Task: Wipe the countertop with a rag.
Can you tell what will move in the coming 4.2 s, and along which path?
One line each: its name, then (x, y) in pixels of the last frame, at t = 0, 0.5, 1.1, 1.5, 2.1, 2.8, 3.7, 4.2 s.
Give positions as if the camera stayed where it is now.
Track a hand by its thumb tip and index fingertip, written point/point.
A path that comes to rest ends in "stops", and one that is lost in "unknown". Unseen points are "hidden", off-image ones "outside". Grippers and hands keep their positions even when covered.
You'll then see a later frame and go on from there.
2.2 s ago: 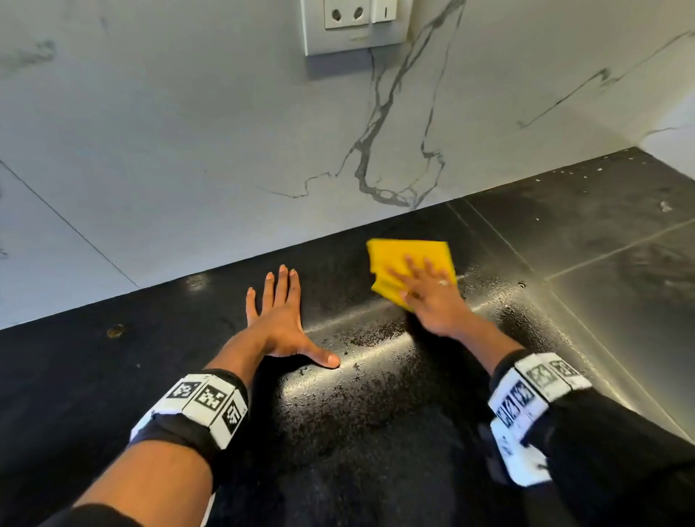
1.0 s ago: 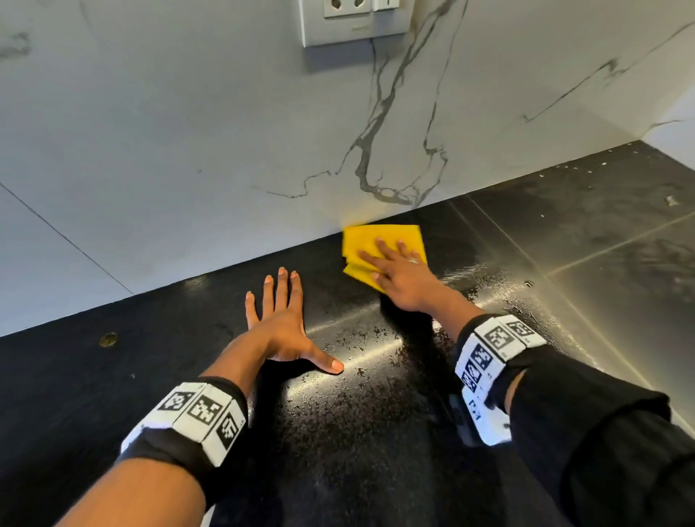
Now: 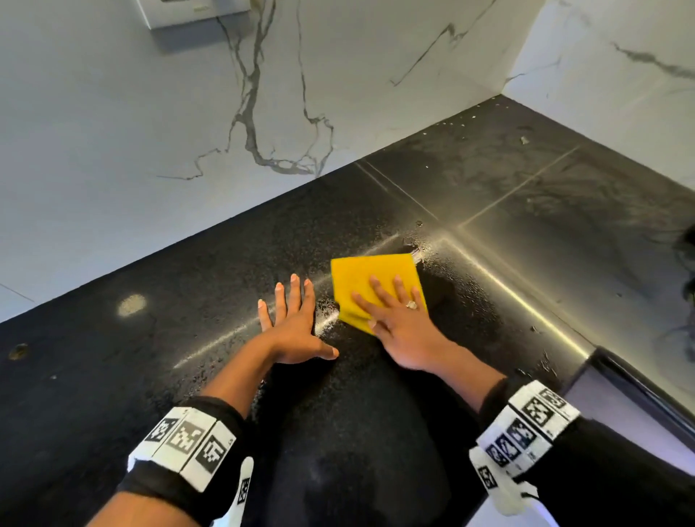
yellow rag: (377, 288) (458, 336) (435, 263) (357, 183) (436, 241) (558, 360) (575, 364) (470, 453)
left hand: (337, 356)/(308, 280) (400, 404)/(370, 317) (397, 283)/(354, 231) (393, 267)/(339, 211) (395, 266)/(344, 211) (509, 438)/(497, 363) outside/(460, 503) outside
right hand: (367, 323)/(352, 294) (456, 395)/(434, 357) (437, 281)/(416, 259) (356, 200)/(341, 185) (454, 268)/(428, 253) (540, 389)/(548, 359) (529, 393)/(555, 374) (499, 481)/(475, 485)

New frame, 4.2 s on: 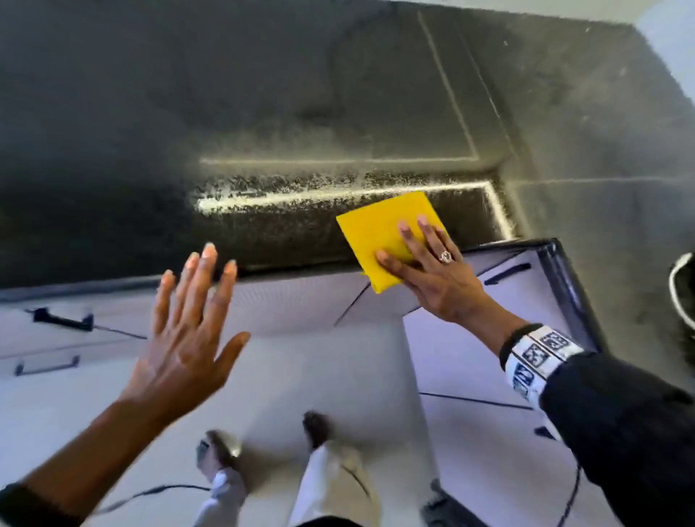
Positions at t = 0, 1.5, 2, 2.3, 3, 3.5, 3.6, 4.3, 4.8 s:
yellow rag: (393, 236) outside outside outside outside hidden hidden hidden hidden
left hand: (248, 335)/(229, 270) outside outside outside unknown
right hand: (403, 274)/(383, 253) outside outside outside outside unknown

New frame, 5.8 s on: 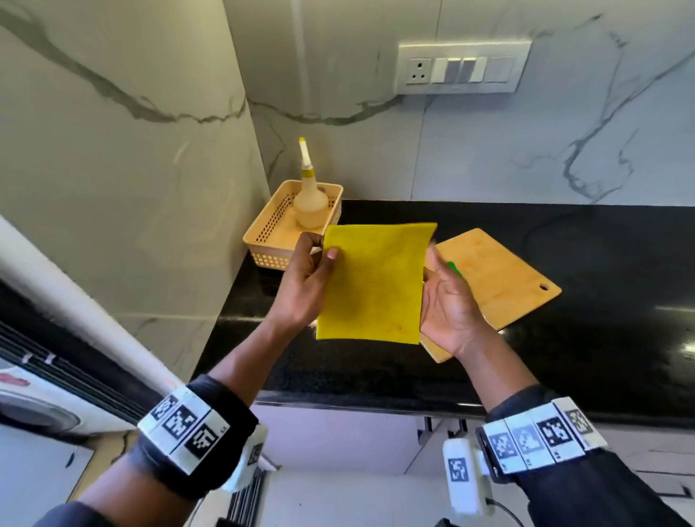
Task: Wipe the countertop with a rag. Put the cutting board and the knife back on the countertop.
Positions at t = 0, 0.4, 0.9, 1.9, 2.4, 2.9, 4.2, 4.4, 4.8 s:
yellow rag: (374, 283) (389, 288) (354, 215) (292, 236) (303, 290) stops
beige plastic basket: (291, 226) (291, 226) (291, 226) (291, 226) (308, 236) (307, 266) (300, 268) stops
wooden cutting board: (491, 285) (491, 285) (491, 285) (491, 285) (491, 285) (491, 285) (456, 296) stops
green-handled knife: (454, 269) (454, 269) (454, 269) (454, 269) (454, 269) (454, 269) (466, 279) (469, 294) (462, 274)
left hand: (333, 246)/(335, 245) (366, 262)/(364, 253) (323, 214)/(323, 197) (276, 231)/(272, 217) (304, 253)/(293, 239) (298, 291)/(286, 276) (428, 297)/(398, 284) (427, 291)/(398, 279) (429, 288)/(401, 275)
right hand: (426, 252)/(395, 254) (410, 274)/(404, 261) (378, 201)/(376, 189) (312, 225)/(309, 214) (334, 239)/(336, 216) (334, 271)/(335, 246) (459, 280)/(469, 274) (460, 283)/(467, 281) (463, 284)/(456, 285)

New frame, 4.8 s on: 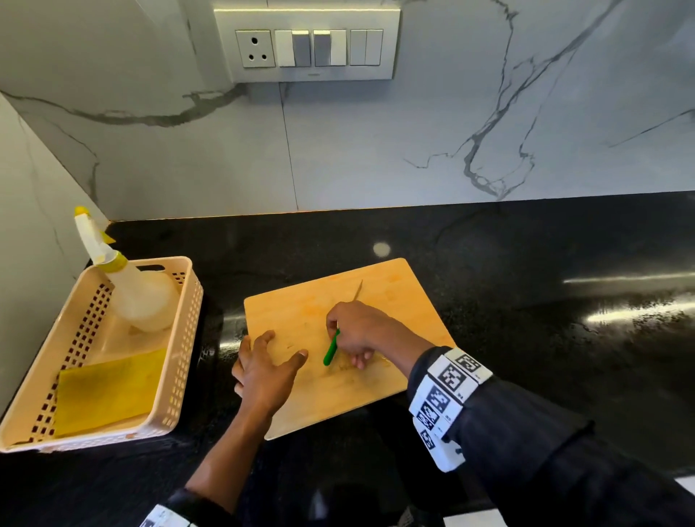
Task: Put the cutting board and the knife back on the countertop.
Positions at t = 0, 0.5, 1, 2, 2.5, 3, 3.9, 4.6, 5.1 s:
wooden cutting board: (342, 346) (340, 345) (354, 347) outside outside outside outside outside outside
green-handled knife: (341, 327) (386, 308) (442, 308) outside outside outside outside outside outside
left hand: (302, 349)/(271, 330) (302, 345)/(267, 326) (287, 320)/(259, 333) outside outside outside outside outside outside
right hand: (342, 341)/(336, 340) (394, 328)/(399, 309) (413, 318)/(446, 321) outside outside outside outside outside outside

